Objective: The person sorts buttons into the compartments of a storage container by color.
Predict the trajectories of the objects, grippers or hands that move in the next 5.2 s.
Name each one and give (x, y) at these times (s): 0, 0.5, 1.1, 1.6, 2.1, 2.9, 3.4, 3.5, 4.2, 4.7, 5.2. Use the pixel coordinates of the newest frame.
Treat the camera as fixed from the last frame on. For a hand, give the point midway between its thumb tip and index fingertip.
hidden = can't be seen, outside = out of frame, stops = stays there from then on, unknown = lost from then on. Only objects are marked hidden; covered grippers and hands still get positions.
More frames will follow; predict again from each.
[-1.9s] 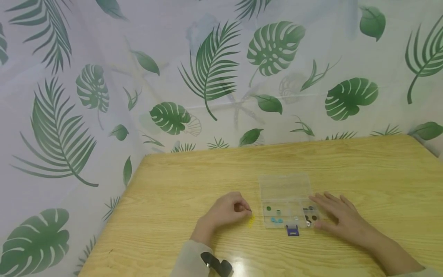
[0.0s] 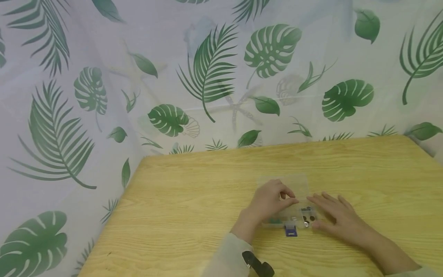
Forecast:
yellow button: (248, 226) (248, 226) (248, 226) (248, 226) (248, 225) (255, 213) (281, 208) (285, 209) (287, 207) stops
left hand: (296, 195) (269, 199) (253, 209) (253, 218) (252, 218) (258, 208) (282, 202) (285, 202) (292, 200) (270, 198) (257, 203)

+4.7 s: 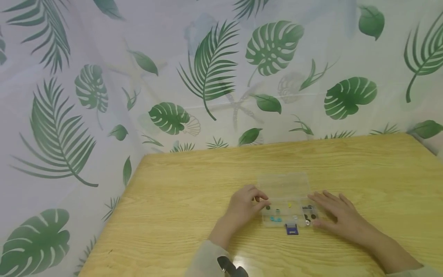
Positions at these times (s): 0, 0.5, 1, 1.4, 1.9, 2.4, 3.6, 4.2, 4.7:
yellow button: (252, 220) (252, 220) (252, 220) (252, 220) (253, 219) (251, 215) (277, 202) (294, 203) (294, 205)
left hand: (271, 196) (257, 201) (255, 214) (257, 214) (256, 213) (255, 210) (278, 198) (294, 197) (291, 197)

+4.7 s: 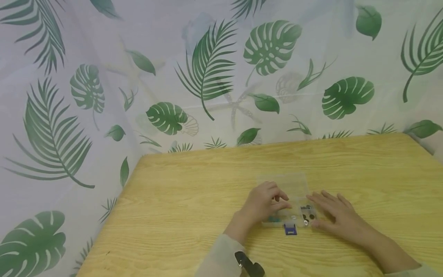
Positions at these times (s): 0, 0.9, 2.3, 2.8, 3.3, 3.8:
yellow button: (251, 217) (251, 217) (252, 214) (253, 205) (267, 202) hidden
left hand: (290, 197) (257, 203) (257, 209) (257, 200) (270, 197) unknown

